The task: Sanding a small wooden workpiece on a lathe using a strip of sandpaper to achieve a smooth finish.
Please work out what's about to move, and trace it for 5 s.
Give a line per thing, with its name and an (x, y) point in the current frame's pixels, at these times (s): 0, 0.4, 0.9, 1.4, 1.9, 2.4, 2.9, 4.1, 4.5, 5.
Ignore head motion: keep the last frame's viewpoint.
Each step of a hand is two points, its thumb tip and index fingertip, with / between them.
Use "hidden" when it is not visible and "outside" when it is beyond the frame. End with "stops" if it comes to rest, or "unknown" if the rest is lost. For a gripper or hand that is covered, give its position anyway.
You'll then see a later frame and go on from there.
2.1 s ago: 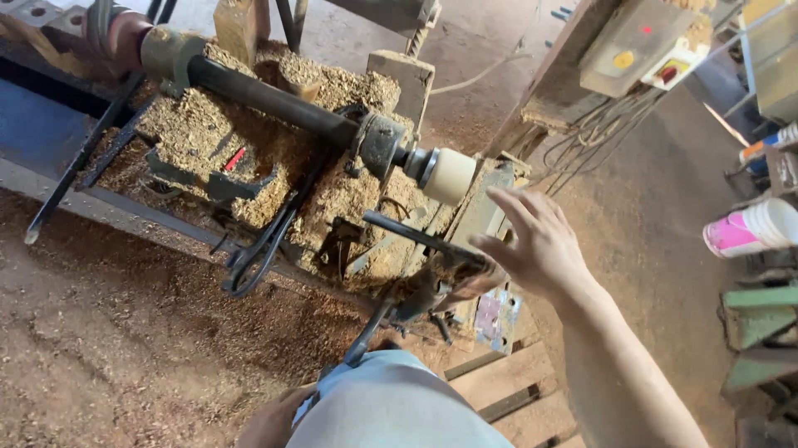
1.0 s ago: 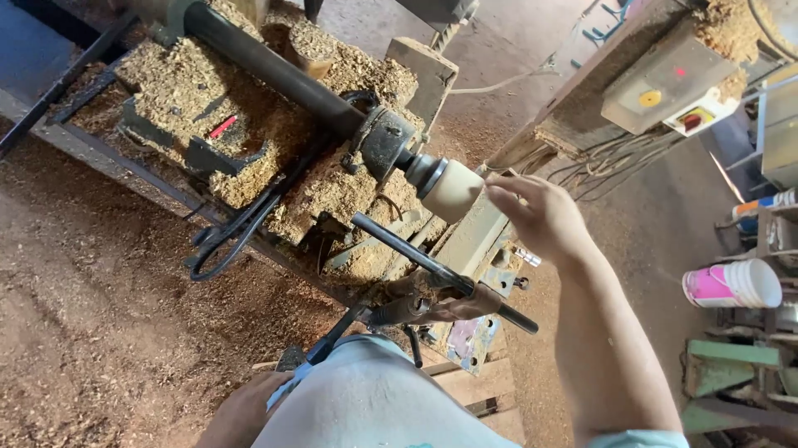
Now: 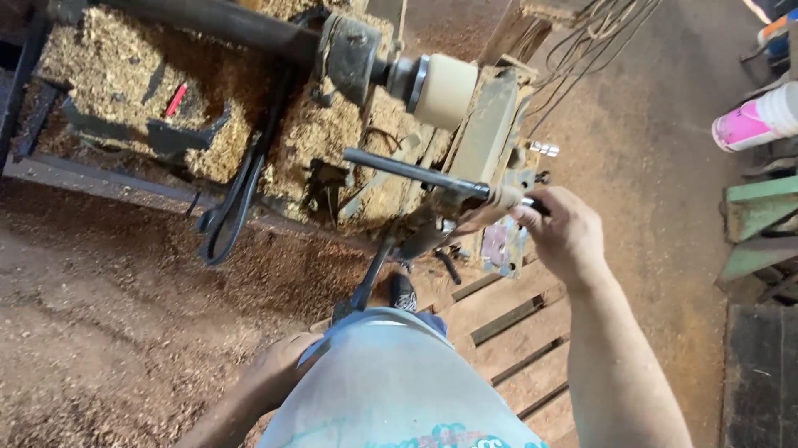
small brown wax lump: hidden hidden hidden hidden hidden (531, 147) (616, 166) (468, 115) (444, 112) (422, 104)
left hand: (323, 350)/(326, 338) (346, 325)/(351, 304) (364, 332)/(356, 318) (348, 307)/(338, 302) (351, 320)/(351, 310) (372, 345)/(366, 342) (548, 237)/(523, 187) (467, 136)/(452, 116) (444, 133)/(429, 112) (427, 128)/(411, 114)
right hand: (511, 216)/(523, 200) (509, 208)/(524, 200) (530, 210)/(530, 201) (516, 216)/(535, 215) (550, 149)/(540, 150) (530, 157)/(532, 147) (622, 198)/(650, 147) (494, 200)/(483, 120) (473, 207)/(460, 114) (449, 199)/(439, 110)

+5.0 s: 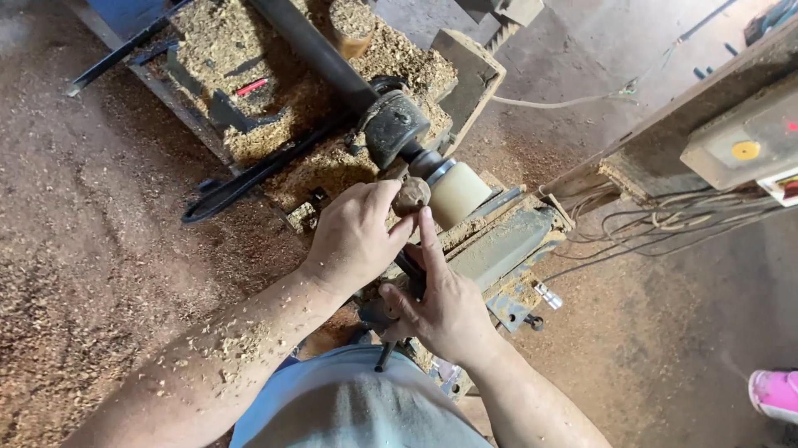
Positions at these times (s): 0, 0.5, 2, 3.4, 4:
small brown wax lump: (411, 195) (422, 214) (415, 206) (466, 246) (464, 241)
left hand: (409, 217)/(397, 198) (428, 230)/(409, 215) (409, 225)/(400, 205) (454, 278)/(461, 254) (443, 270)/(446, 263)
right hand: (386, 288)/(426, 208) (395, 283)/(445, 216) (383, 298)/(432, 216) (468, 254)/(471, 233) (452, 249)/(467, 236)

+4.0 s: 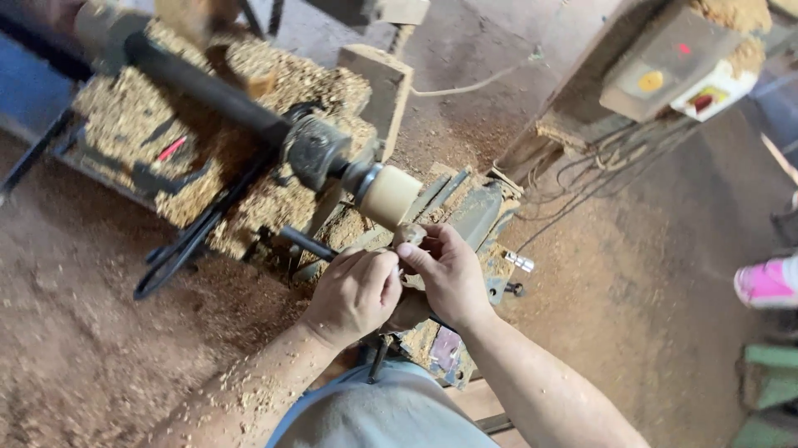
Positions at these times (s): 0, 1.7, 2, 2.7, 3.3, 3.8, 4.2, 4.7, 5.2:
brown cloth-like sanding strip: (409, 311) (409, 311) (409, 311) (409, 311) (400, 339) outside outside (389, 211) (384, 205)
small brown wax lump: (409, 236) hidden hidden hidden (495, 268) stops
left hand: (397, 269)/(398, 262) (391, 281)/(396, 276) (393, 283)/(393, 281) (369, 311)/(373, 304) (218, 400)/(229, 400) outside outside (370, 253)/(387, 220) (377, 250)/(380, 217)

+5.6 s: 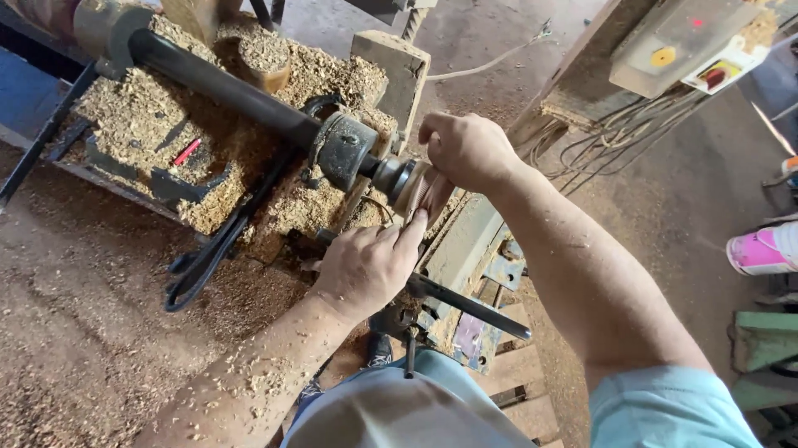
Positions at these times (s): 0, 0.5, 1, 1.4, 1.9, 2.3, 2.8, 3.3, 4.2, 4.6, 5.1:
brown cloth-like sanding strip: (429, 193) (427, 192) (420, 185) (421, 189) (441, 197) (459, 197) (464, 209) (466, 205) (456, 192) (441, 189) (448, 192)
left hand: (414, 243)/(430, 211) (409, 237)/(423, 208) (400, 227)/(409, 190) (400, 223)/(412, 192) (414, 234)/(437, 214) (435, 237)/(446, 230) (434, 240)/(454, 238) (434, 237)/(454, 234) (429, 228)/(446, 200) (417, 217)/(439, 188) (427, 223)/(449, 198)
right hand: (429, 144)/(422, 144) (420, 142)/(414, 148) (418, 138)/(412, 142) (423, 139)/(416, 143) (437, 150)/(424, 152) (457, 136)/(447, 129) (472, 136)/(458, 134) (467, 139)/(452, 138) (437, 140)/(434, 134) (420, 143)/(419, 142) (426, 151)/(425, 145)

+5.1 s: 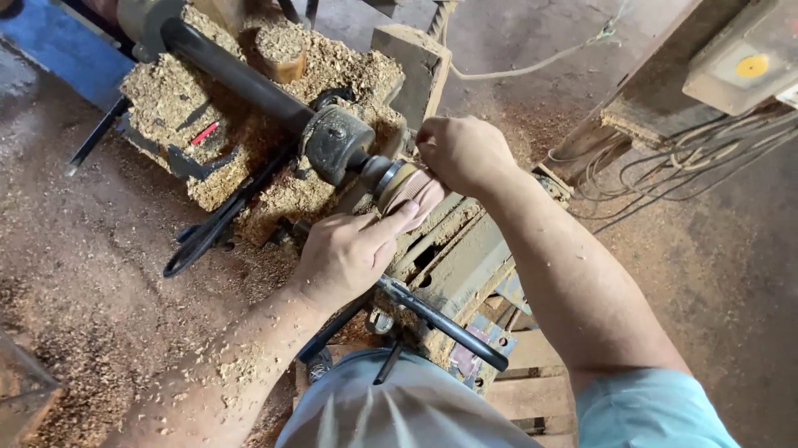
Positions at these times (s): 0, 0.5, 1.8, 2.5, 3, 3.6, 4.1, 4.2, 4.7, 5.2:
brown cloth-like sanding strip: (420, 194) (422, 199) (397, 216) (401, 214) (388, 199) (358, 212) (392, 205) (390, 206) (389, 200) (391, 199)
left hand: (394, 224)/(416, 200) (396, 225)/(422, 212) (375, 230)/(389, 215) (375, 226)/(393, 216) (361, 251)/(373, 230) (333, 250)/(339, 215) (351, 235)/(364, 208) (351, 236)/(364, 214) (351, 237)/(368, 227) (353, 233)/(377, 225)
right hand: (416, 149)/(420, 142) (425, 150)/(428, 133) (369, 275)/(362, 249) (379, 264)/(378, 240) (427, 166)/(411, 159) (405, 123)/(406, 104) (388, 123)/(395, 105) (390, 121)/(395, 108) stops

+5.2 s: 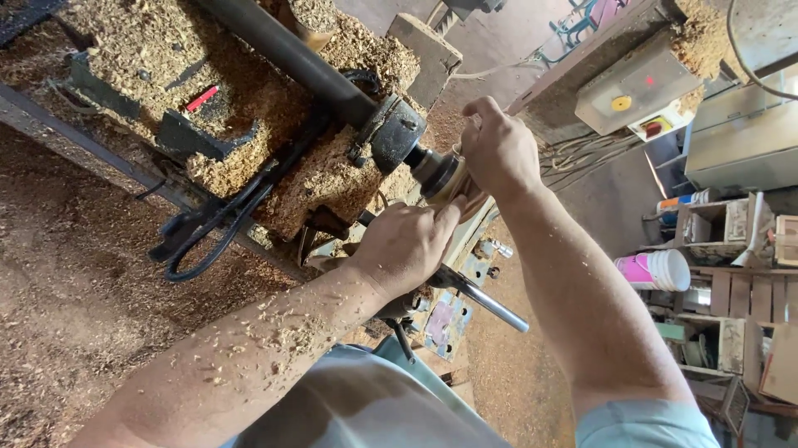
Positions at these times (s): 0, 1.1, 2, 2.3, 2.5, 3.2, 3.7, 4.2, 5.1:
brown cloth-like sanding strip: (469, 195) (459, 186) (466, 188) (461, 183) (460, 183) (475, 198) (481, 197) (499, 209) (510, 189)
left hand: (453, 227)/(460, 219) (439, 212)/(441, 204) (442, 210)/(455, 183) (440, 210)/(451, 181) (439, 212)/(453, 185) (453, 222)/(467, 213) (464, 227)/(486, 209) (484, 239)/(501, 231) (476, 222)/(489, 199)
right hand: (462, 128)/(460, 116) (459, 118)/(455, 117) (466, 111)/(460, 121) (463, 112)/(458, 122) (461, 112)/(458, 120) (480, 123)/(471, 129) (499, 120)/(489, 123) (546, 128)/(522, 124) (576, 125)/(551, 115)

